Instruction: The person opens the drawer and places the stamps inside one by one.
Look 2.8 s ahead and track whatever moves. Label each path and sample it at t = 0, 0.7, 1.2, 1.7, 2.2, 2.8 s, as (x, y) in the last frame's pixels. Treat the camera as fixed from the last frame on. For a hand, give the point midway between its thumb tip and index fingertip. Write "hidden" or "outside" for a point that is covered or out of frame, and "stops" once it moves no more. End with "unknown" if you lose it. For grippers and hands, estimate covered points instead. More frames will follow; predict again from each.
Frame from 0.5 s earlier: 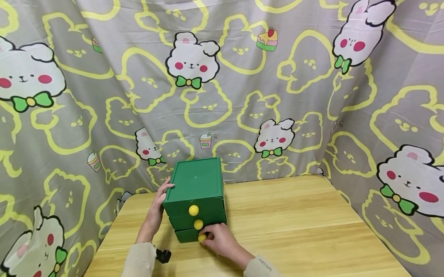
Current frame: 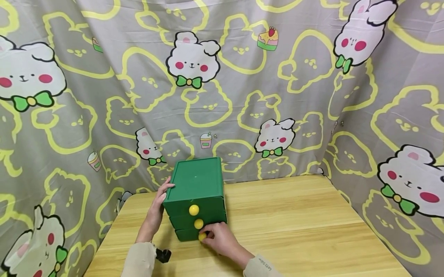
right hand: (200, 241) (200, 239) (200, 240) (200, 240) (214, 240) (250, 217)

